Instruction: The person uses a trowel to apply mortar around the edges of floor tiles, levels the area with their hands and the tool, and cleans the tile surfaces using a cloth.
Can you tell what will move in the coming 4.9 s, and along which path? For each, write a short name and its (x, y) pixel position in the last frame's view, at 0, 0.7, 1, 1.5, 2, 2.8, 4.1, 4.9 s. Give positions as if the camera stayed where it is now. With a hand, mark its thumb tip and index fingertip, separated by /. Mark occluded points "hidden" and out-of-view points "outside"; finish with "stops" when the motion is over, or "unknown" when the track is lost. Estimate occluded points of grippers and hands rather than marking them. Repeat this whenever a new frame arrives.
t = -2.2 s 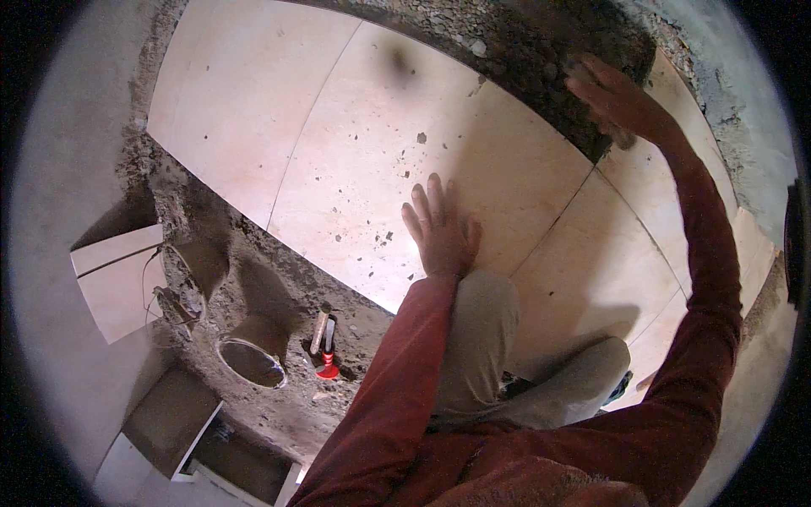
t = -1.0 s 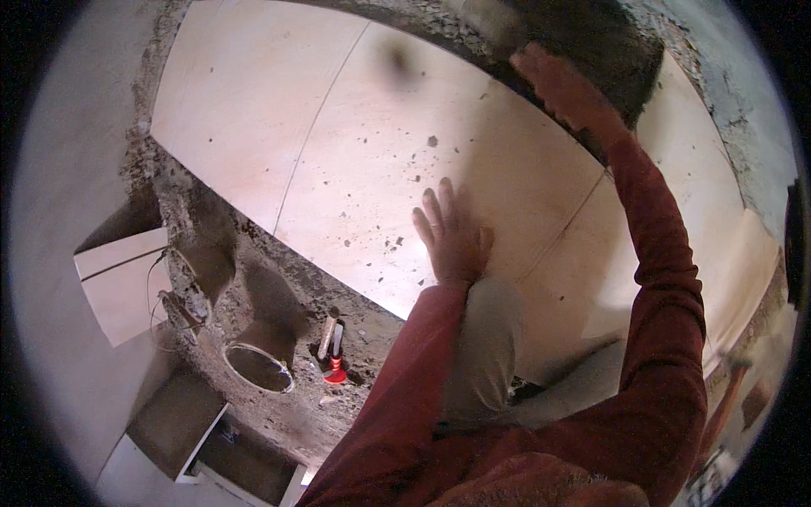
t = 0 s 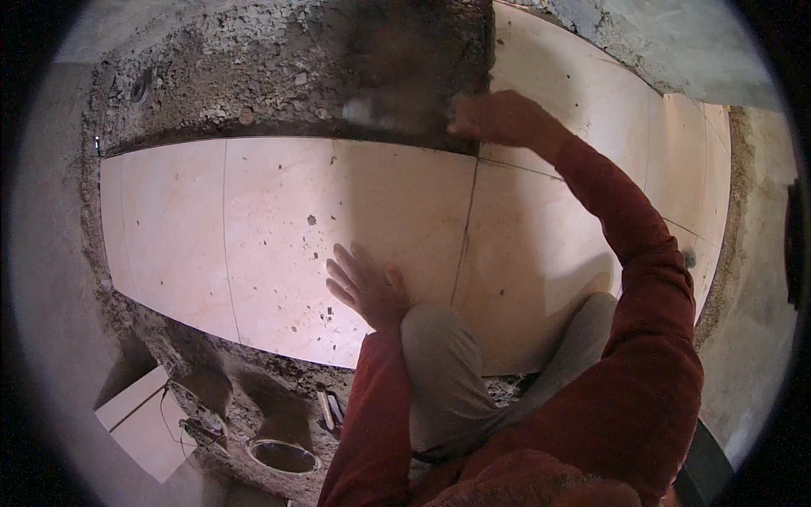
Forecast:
steel trowel with wooden handle: (418, 117) outside outside (499, 122) (510, 59) (407, 80) (480, 182) (298, 157)
left hand: (389, 265)/(354, 246) (390, 265)/(355, 245) (391, 264)/(357, 244) (395, 264)/(360, 243) (394, 263)/(359, 242) (389, 263)/(352, 245) (376, 256)/(348, 239) (367, 259)/(342, 240)
right hand: (460, 126)/(464, 109) outside (550, 0)/outside (537, 119)/(538, 114) (558, 101)/(550, 85) (391, 85)/(396, 92) (475, 219)/(474, 216) (597, 215)/(597, 201)

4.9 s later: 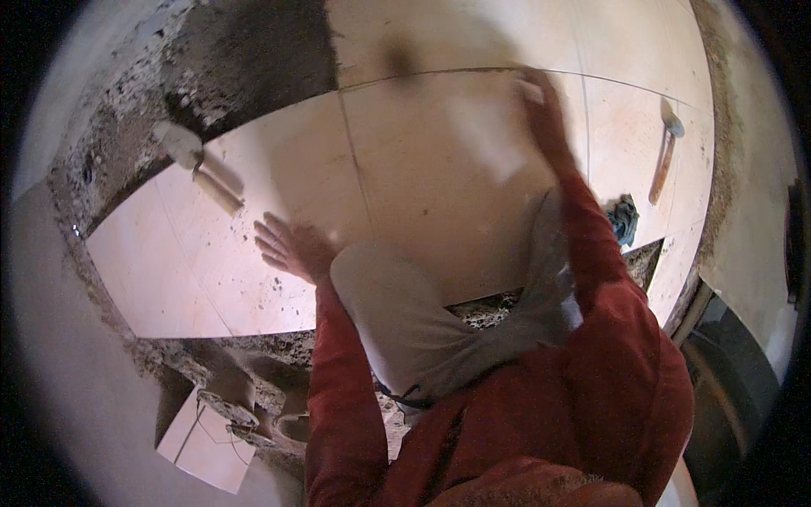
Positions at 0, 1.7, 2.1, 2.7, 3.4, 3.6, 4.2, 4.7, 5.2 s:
blue cloth rag: (622, 221) (318, 86) (403, 37) (652, 81) outside outside outside (581, 5) (568, 8)
right hand: (518, 96)/(514, 80) (339, 98)/(317, 73) (416, 68)/(409, 50) (664, 75)/(675, 76) outside outside outside (571, 43)/(569, 23) (559, 14)/(565, 9)

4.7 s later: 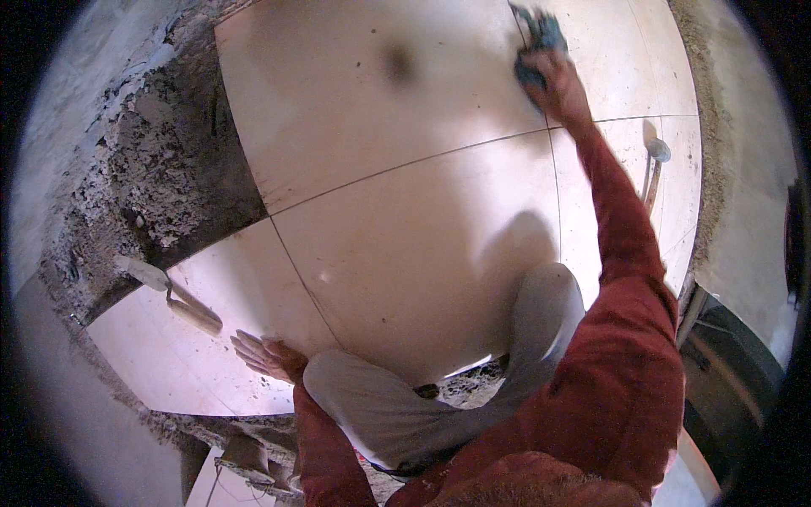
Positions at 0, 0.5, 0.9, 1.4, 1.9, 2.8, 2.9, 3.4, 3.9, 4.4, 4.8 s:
blue cloth rag: (539, 48) (522, 65) (222, 280) (349, 127) (566, 159) (609, 250) stops
right hand: (533, 82)/(529, 58) (514, 53)/(522, 42) (210, 259)/(187, 243) (403, 134)/(399, 109) (543, 125)/(542, 100) (567, 169)/(574, 159) (489, 105)/(491, 89) (413, 34)/(431, 3) (435, 10)/outside outside outside

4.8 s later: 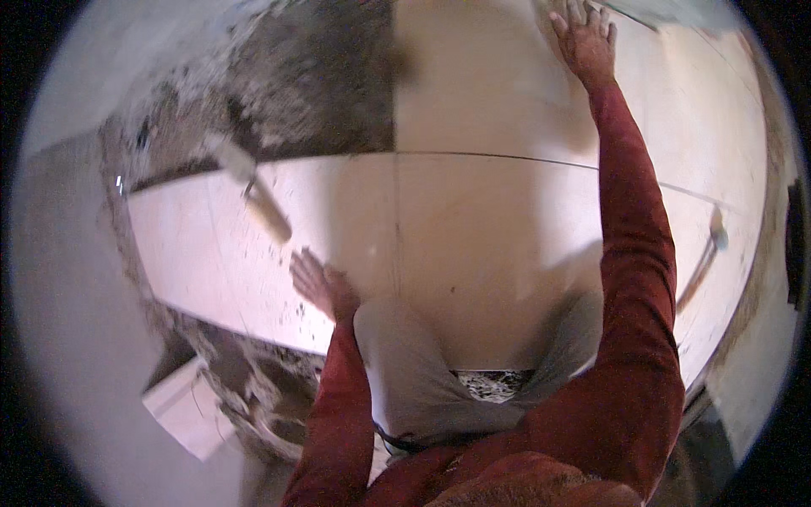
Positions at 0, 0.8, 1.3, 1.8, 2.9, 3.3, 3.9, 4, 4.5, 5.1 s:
blue cloth rag: (654, 306) (654, 306) (654, 306) (654, 306) (654, 306) (654, 306) (628, 307) (614, 318) (578, 339) (419, 272)
left hand: (328, 265)/(304, 249) (334, 266)/(310, 249) (341, 264)/(312, 246) (337, 255)/(309, 242) (320, 445)/(307, 435) (345, 459)/(331, 450) (344, 408)/(334, 397) (337, 395)/(329, 384) (336, 272)/(325, 258) (224, 245)/(218, 233)
right hand: (558, 21)/(575, 3) (431, 164)/(437, 122) (453, 214)/(461, 179) (464, 270)/(472, 242) (418, 259)/(419, 231) (657, 186)/(665, 173) (661, 247)/(672, 239) (650, 253)/(664, 239) (618, 313)/(627, 293) (446, 234)/(475, 196)

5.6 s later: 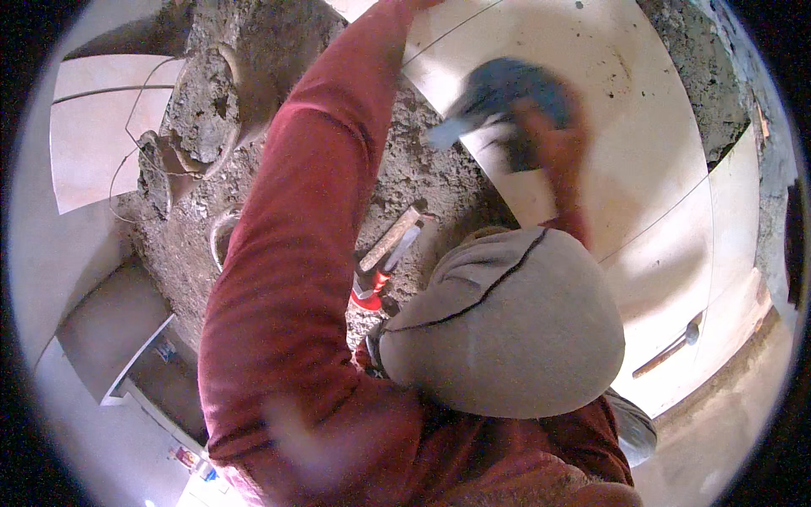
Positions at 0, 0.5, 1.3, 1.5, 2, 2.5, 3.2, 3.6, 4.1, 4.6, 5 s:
blue cloth rag: (507, 104) (501, 17) (646, 269) stops
rubber mallet with wooden handle: (669, 350) (669, 350) (669, 350) (669, 350) (680, 336) (682, 331) outside (492, 1) (452, 1) (418, 20) (571, 62)
left hand: outside outside (493, 82)/(453, 46) (470, 30)/outside (466, 62)/(425, 35) (456, 67)/(412, 44) (486, 62)/(440, 35) (488, 62)/(441, 35) (487, 64)/(441, 37) (488, 69)/(445, 40) outside
right hand: (521, 109)/(545, 83) (490, 42)/(499, 12) (665, 296)/(659, 292) (674, 322)/(687, 323) (672, 333)/(679, 338) (672, 323)/(671, 328) (524, 42)/(542, 39) (506, 32)/(527, 27) (469, 36)/(489, 26) (468, 55)/(490, 43) (575, 118)/(578, 104)

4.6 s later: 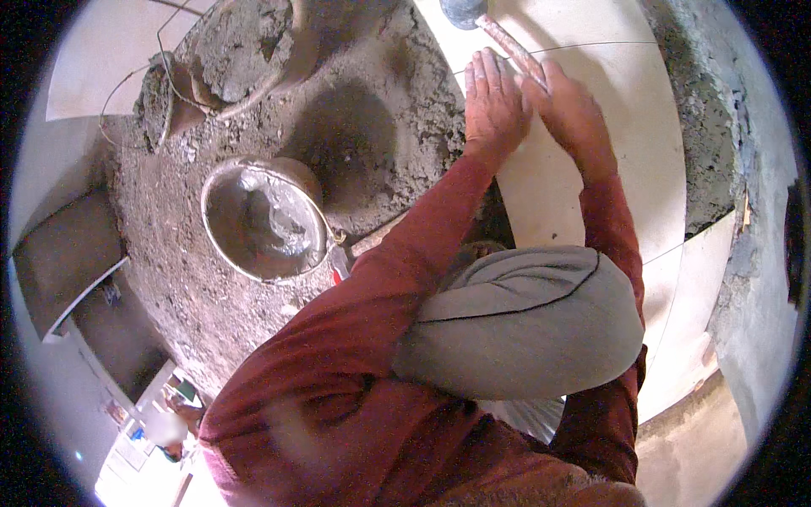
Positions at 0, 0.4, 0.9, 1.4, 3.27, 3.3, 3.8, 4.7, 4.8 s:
rubber mallet with wooden handle: (504, 42) (616, 127) (551, 59) (653, 233) (613, 374) stops
bucket full of mortar: (247, 53) (247, 53) (247, 53) (247, 53) (247, 53) (247, 53) (278, 24) hidden hidden
left hand: (526, 100)/(498, 62) outside outside (514, 62)/(500, 29) (208, 16)/(219, 39) (206, 17)/(217, 41) (243, 39)/(243, 48) unknown
right hand: (525, 86)/(542, 81) (596, 170)/(599, 157) (534, 121)/(548, 107) (575, 265)/(582, 257) (598, 241)/(618, 217) (589, 240)/(613, 215) (549, 242)/(591, 212) (643, 149)/(629, 120) (653, 171)/(643, 140)

